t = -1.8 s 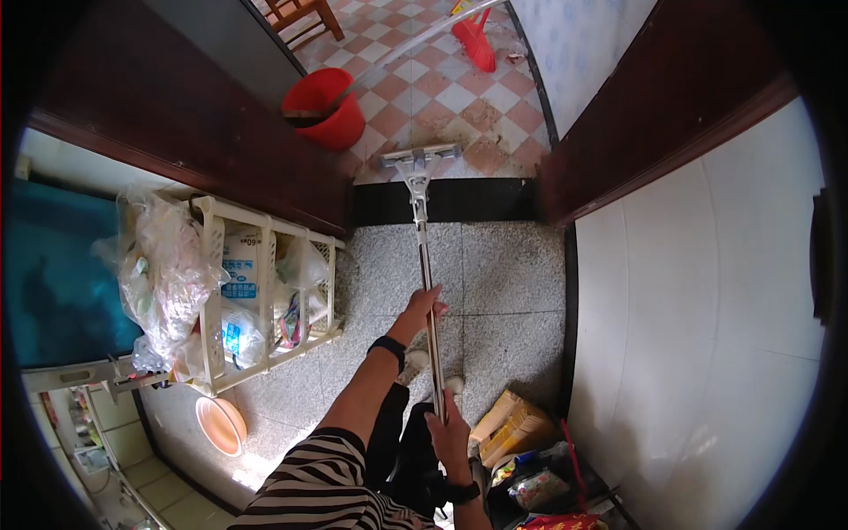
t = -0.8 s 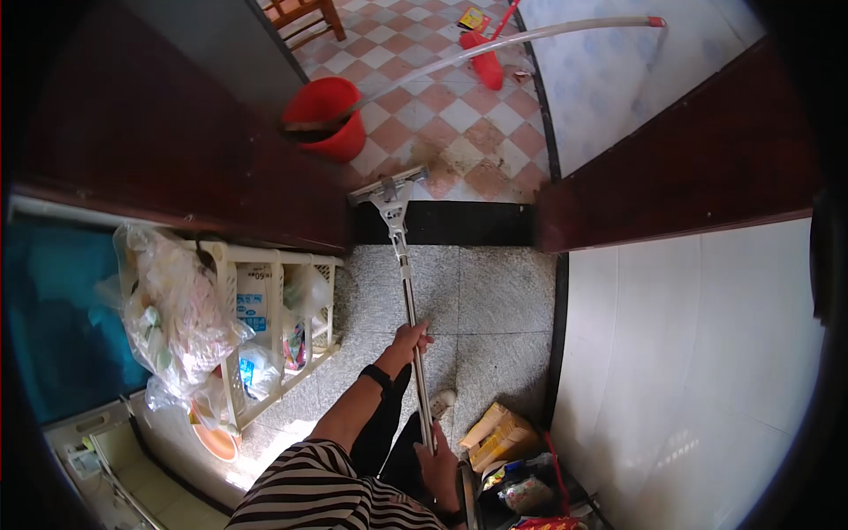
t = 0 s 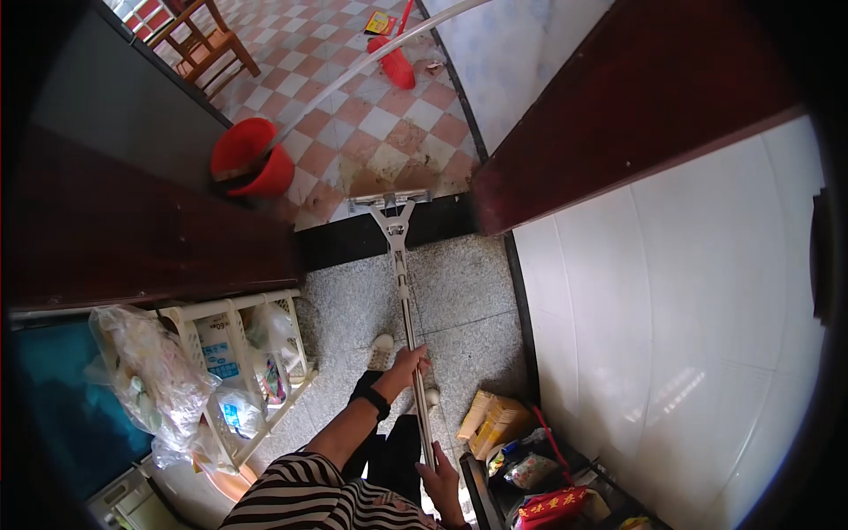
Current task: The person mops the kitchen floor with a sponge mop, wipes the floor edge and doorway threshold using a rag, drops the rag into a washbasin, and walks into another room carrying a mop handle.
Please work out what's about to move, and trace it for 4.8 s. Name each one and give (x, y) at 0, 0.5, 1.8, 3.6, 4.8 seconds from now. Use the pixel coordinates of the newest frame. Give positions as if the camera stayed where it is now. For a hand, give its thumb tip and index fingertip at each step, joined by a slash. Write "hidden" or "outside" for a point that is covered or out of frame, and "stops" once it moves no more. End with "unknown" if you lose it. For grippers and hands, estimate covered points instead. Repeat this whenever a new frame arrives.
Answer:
sponge mop with metal handle: (404, 298) (442, 339) (327, 320) hidden hidden
left hand: (426, 346)/(425, 357) (463, 395)/(460, 401) (262, 346)/(277, 348) outside outside
right hand: (420, 467)/(436, 448) (448, 506)/(461, 491) (152, 440)/(131, 415) (210, 504)/(214, 499) outside

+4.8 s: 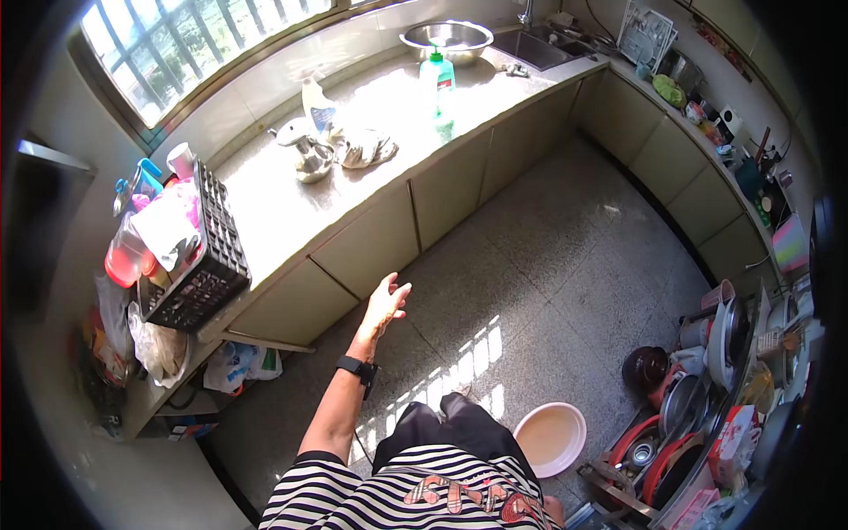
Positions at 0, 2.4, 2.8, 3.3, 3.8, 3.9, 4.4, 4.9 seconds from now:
grey cloth rag: (366, 150) outside outside hidden hidden hidden hidden outside
left hand: (409, 283)/(394, 271) outside outside unknown
right hand: (545, 483)/(544, 483) outside outside outside unknown

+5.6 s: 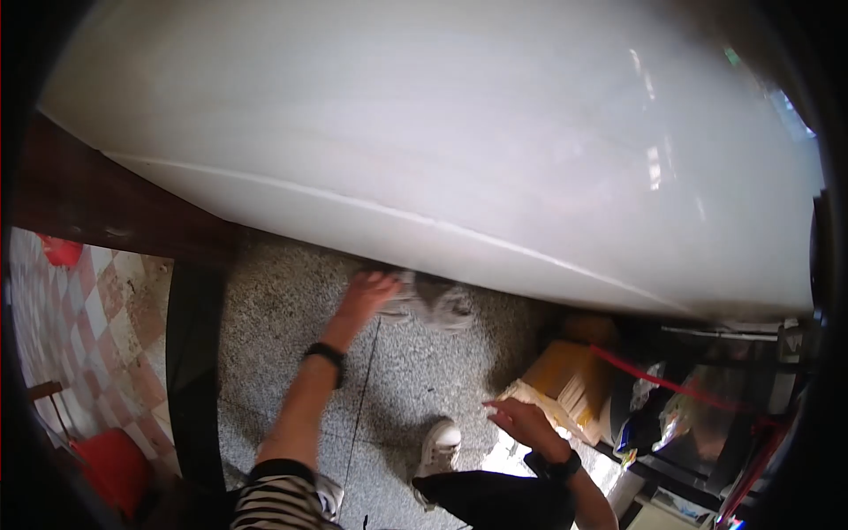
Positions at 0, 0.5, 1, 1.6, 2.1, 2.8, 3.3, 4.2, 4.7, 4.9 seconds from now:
grey cloth rag: (424, 301) (373, 301) (395, 317) (399, 324) (431, 344) (540, 325) (463, 316) (532, 335) (541, 332) (530, 338)
small cardboard box: (559, 390) (559, 391) (557, 415) (555, 419) (552, 411) stops
left hand: (384, 290)/(393, 280) (353, 309)/(353, 286) (376, 321)/(374, 303) (380, 333)/(374, 314) (433, 354)/(425, 338) (325, 371)/(304, 347) (326, 370)/(306, 345) (321, 374)/(301, 346) (325, 372)/(305, 342) (326, 372)/(307, 340)
right hand: (494, 414)/(489, 399) (528, 380)/(536, 368) (521, 453)/(526, 438) (547, 416)/(547, 412) (482, 381)/(478, 373) (536, 313)/(545, 314) (440, 336)/(438, 331) (541, 317)/(552, 321) (556, 312)/(562, 310) (538, 311)/(544, 307)

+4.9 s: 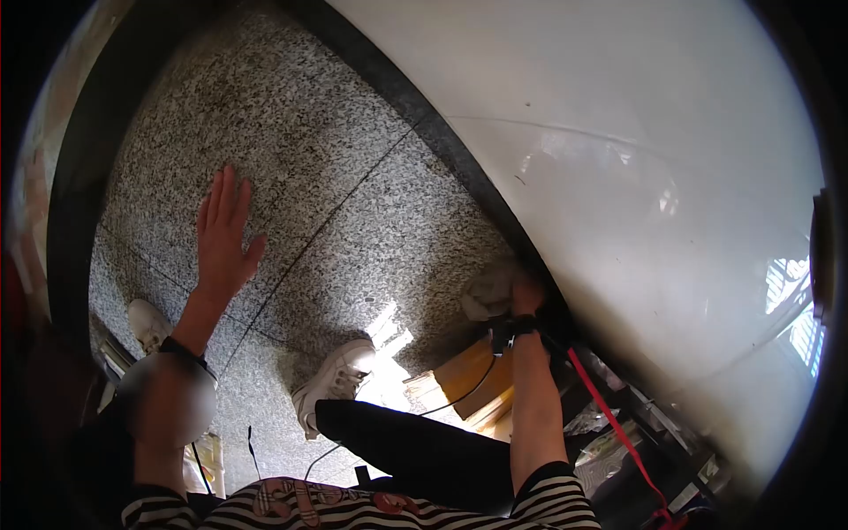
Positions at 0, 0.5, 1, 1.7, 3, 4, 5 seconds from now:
grey cloth rag: (490, 291) (481, 288) (353, 146) (314, 131) (302, 119) (305, 121) (306, 125)
left hand: (253, 231)/(248, 175) (256, 234)/(241, 178) (258, 231)/(239, 177) (242, 75)/(232, 65) (270, 35)/outside (280, 36)/outside (237, 76)/(224, 31)
right hand: (515, 271)/(521, 270) (502, 270)/(506, 264) (348, 118)/(370, 118) (390, 247)/(410, 229) (355, 250)/(375, 238) (356, 247)/(374, 232) (363, 245)/(382, 231)

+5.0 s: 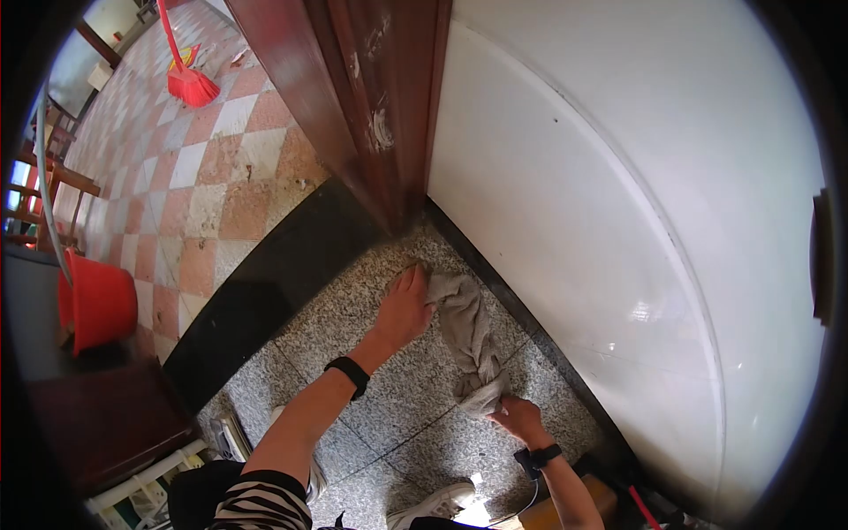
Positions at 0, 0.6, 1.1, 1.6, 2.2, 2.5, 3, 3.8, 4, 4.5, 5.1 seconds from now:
grey cloth rag: (468, 334) (486, 373) (463, 357) (389, 317) (382, 327) (373, 296) (418, 315) (419, 323) (414, 320) (421, 305) (410, 313)
left hand: (429, 295)/(423, 262) (500, 340)/(498, 318) (454, 287)/(461, 271) (328, 262)/(335, 244) (375, 257)/(377, 235) (334, 201)/(335, 185) (418, 266)/(415, 252) (441, 270)/(436, 240) (440, 264)/(434, 237) (424, 262)/(415, 228) (437, 259)/(434, 230)
right hand: (489, 413)/(503, 405) (501, 421)/(515, 414) (495, 428)/(507, 420) (477, 390)/(489, 391) (458, 391)/(469, 385) (464, 379)/(470, 375) (482, 393)/(481, 384) (487, 404)/(486, 397) (482, 407)/(482, 402) (480, 403)/(478, 398) (477, 399)/(481, 401)

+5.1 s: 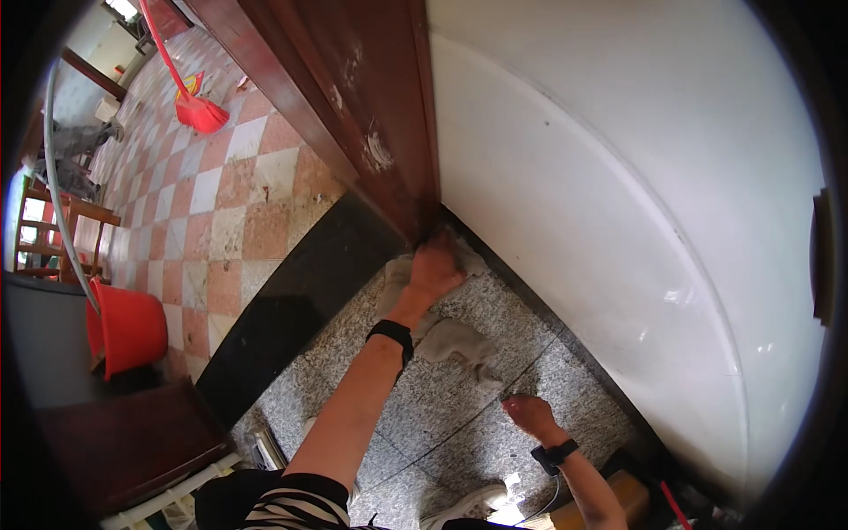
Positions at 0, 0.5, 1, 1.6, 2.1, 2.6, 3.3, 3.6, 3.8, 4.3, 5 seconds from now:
grey cloth rag: (435, 321) (441, 322) (490, 343) (446, 305) (325, 303) (324, 283) (306, 299) (354, 314) (317, 265) (352, 312) (252, 322)
left hand: (457, 265)/(452, 236) (462, 267)/(452, 236) (558, 362)/(569, 346) (487, 329)/(498, 312) (366, 285)/(365, 265) (310, 232)/(303, 223) (281, 252)/(284, 241) (363, 341)/(379, 325) (295, 274)/(301, 255) (353, 313)/(349, 293) (232, 333)/(232, 325)
right hand: (506, 402)/(510, 403) (510, 404)/(513, 402) (519, 427)/(519, 419) (495, 445)/(492, 439) (518, 437)/(515, 431) (517, 427)/(521, 425) (501, 414)/(511, 415) (499, 413)/(511, 412) (500, 412)/(511, 413) (490, 416)/(488, 410) outside

